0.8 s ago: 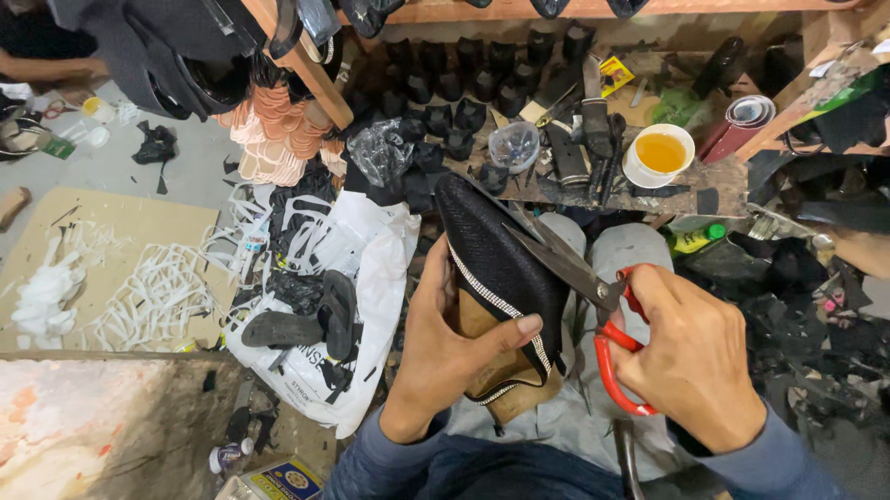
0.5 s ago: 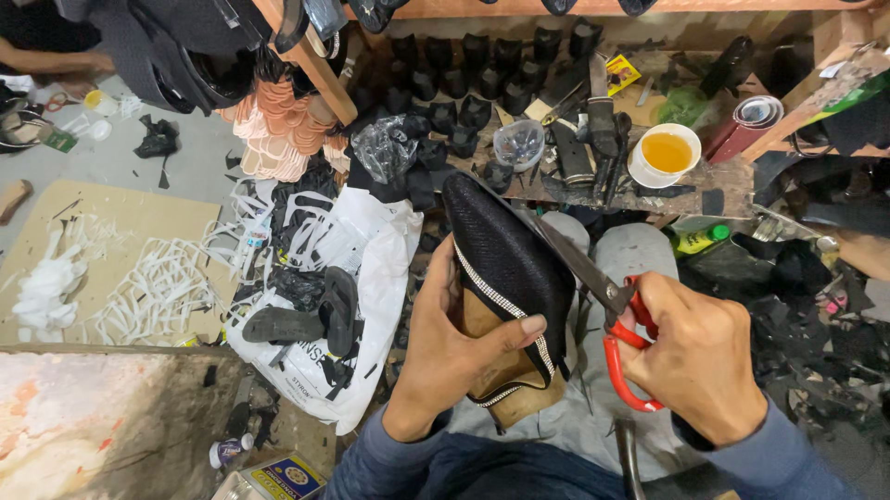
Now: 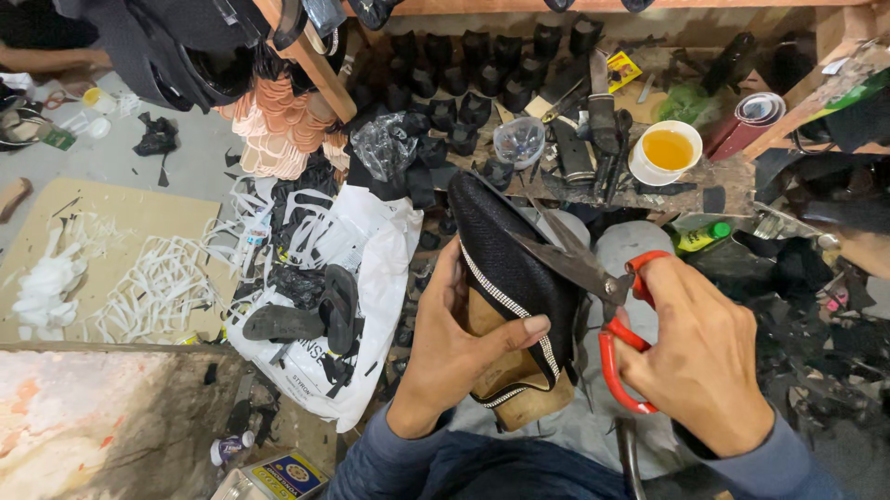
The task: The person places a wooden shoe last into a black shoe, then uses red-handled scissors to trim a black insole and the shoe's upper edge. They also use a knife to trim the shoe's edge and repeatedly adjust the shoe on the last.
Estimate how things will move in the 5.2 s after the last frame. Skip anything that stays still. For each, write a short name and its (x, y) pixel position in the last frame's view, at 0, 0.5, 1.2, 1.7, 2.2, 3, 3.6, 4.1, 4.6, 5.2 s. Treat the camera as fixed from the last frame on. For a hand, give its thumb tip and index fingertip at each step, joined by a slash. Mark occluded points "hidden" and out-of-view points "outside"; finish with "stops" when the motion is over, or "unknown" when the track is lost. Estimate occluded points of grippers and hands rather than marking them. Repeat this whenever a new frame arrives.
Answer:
black pointed shoe on a wooden last: (515, 294) (515, 297) (527, 282) (576, 243) (570, 236) (562, 235) (545, 250) (537, 233) (476, 227) (481, 216)
red-handled scissors: (612, 292) (611, 293) (622, 295) (646, 338) (626, 340) (635, 313) (622, 309) (615, 309) (596, 135) (576, 106)
left hand: (543, 325)/(496, 229) (543, 326)/(494, 227) (518, 305)/(509, 209) (524, 271)/(526, 188) (505, 233)/(520, 175) (517, 213)/(511, 165) (541, 231)/(503, 169) (536, 243)/(487, 171) (450, 228)/(467, 205) (466, 231)/(463, 194)
right hand: (616, 325)/(646, 288) (615, 324)/(644, 295) (602, 365)/(587, 301) (558, 370)/(625, 319) (546, 346)/(609, 313) (552, 349)/(607, 302) (554, 355)/(597, 310) (539, 343)/(598, 301) (595, 171)/(608, 148) (563, 137)/(574, 114)

